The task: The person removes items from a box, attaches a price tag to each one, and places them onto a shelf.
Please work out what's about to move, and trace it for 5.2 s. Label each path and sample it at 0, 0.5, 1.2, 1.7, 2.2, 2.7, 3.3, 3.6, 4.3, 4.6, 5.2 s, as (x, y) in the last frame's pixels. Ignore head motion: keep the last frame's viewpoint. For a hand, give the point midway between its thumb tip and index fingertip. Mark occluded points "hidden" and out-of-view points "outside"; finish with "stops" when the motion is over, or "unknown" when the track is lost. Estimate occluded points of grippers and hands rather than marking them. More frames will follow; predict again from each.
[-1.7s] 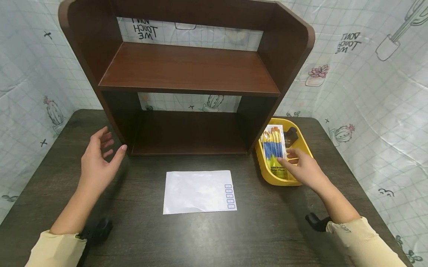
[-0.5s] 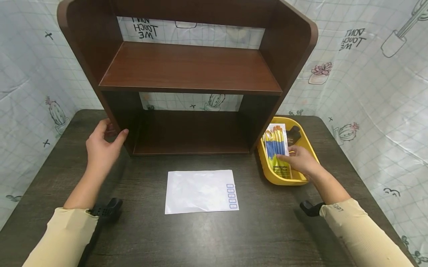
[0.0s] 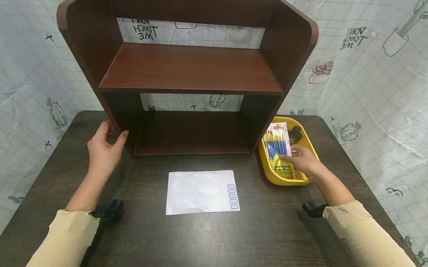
pack of paint brushes: (280, 150) (285, 144) (289, 139) (284, 152) (272, 168) (249, 188) (236, 197) (233, 199) (231, 199) stops
white label sheet: (203, 192) (203, 192) (203, 192) (203, 192) (203, 192) (203, 192) (202, 192) (202, 193) (201, 193) (200, 192) (191, 183)
blue-bordered price sticker: (231, 186) (231, 186) (231, 186) (231, 186) (231, 186) (231, 186) hidden hidden hidden hidden (215, 163)
left hand: (131, 127) (132, 128) (132, 134) (130, 154) (169, 166) (200, 173) (209, 180) (207, 182) (207, 180) (207, 181) (193, 164)
right hand: (288, 154) (291, 147) (297, 144) (289, 156) (279, 170) (257, 188) (244, 197) (241, 199) (239, 199) stops

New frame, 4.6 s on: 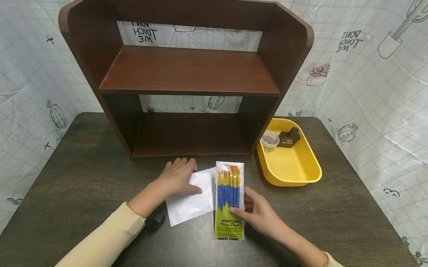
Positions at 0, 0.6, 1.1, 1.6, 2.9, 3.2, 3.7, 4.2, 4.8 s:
white label sheet: (199, 193) (190, 184) (173, 168) (181, 179) (185, 205) (187, 207) stops
blue-bordered price sticker: hidden (214, 164) (201, 150) (213, 162) (214, 187) (214, 187) (217, 191) stops
left hand: (206, 182) (191, 165) (176, 150) (184, 156) (212, 188) (213, 190) (217, 194) stops
right hand: (238, 200) (238, 203) (239, 206) (243, 197) (229, 201) (230, 190) stops

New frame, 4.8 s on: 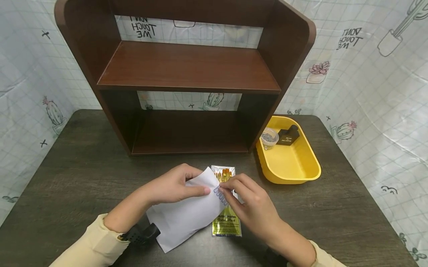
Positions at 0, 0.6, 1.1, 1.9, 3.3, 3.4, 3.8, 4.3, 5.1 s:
white label sheet: (187, 208) (186, 210) (184, 208) (182, 206) (162, 214) stops
blue-bordered price sticker: (217, 190) (217, 189) (217, 190) (216, 186) (232, 188) (232, 187) (228, 187) (226, 189) (224, 189)
left hand: (217, 191) (218, 190) (218, 193) (214, 180) (186, 179) (189, 178) (215, 185) (220, 189) (221, 192)
right hand: (229, 190) (227, 187) (227, 188) (230, 190) (244, 189) (244, 188) (241, 188) (238, 189) (237, 191)

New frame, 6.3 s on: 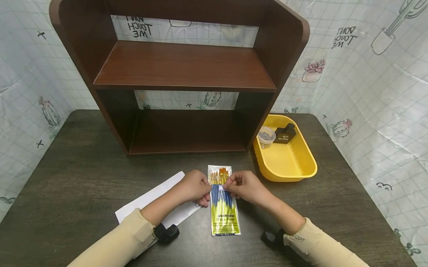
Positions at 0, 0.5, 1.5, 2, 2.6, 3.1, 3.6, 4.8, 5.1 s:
pack of paint brushes: (223, 200) (223, 200) (223, 200) (223, 199) (218, 192) (216, 179) (213, 174) (208, 158) (213, 131)
blue-bordered price sticker: (221, 188) (221, 188) (221, 188) (221, 187) (219, 181) (216, 167) (211, 162) (207, 144) (212, 117)
left hand: (217, 190) (217, 190) (217, 191) (217, 189) (215, 180) (210, 168) (206, 165) (121, 117) (123, 118)
right hand: (233, 188) (232, 187) (232, 188) (233, 187) (233, 192) (231, 195) (232, 197) (233, 190) (238, 169)

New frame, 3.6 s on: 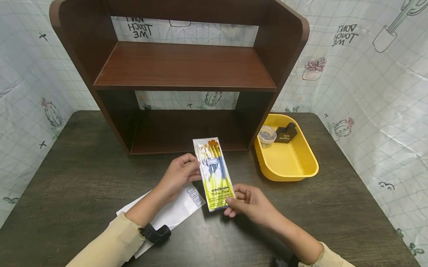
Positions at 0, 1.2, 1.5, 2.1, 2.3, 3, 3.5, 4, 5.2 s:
pack of paint brushes: (214, 174) (209, 158) (213, 132) (213, 66) (207, 57) (195, 54) (194, 59) (195, 61) (197, 63)
blue-bordered price sticker: (212, 162) (208, 145) (213, 117) (213, 51) (206, 42) (193, 42) (193, 48) (195, 51) (197, 53)
left hand: (207, 165) (122, 118) (124, 118) stops
right hand: (233, 197) (234, 190) (238, 169) (230, 100) (222, 86) (207, 66) (205, 68) (208, 72) (218, 79)

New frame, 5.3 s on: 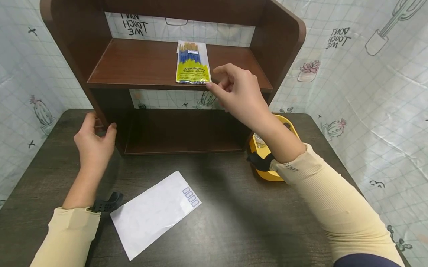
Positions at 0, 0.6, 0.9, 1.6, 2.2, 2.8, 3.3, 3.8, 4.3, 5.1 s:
right hand: (218, 82) (237, 122) (250, 131) (282, 125) (290, 123) (290, 127) (290, 132) (289, 132) (290, 131) (292, 126)

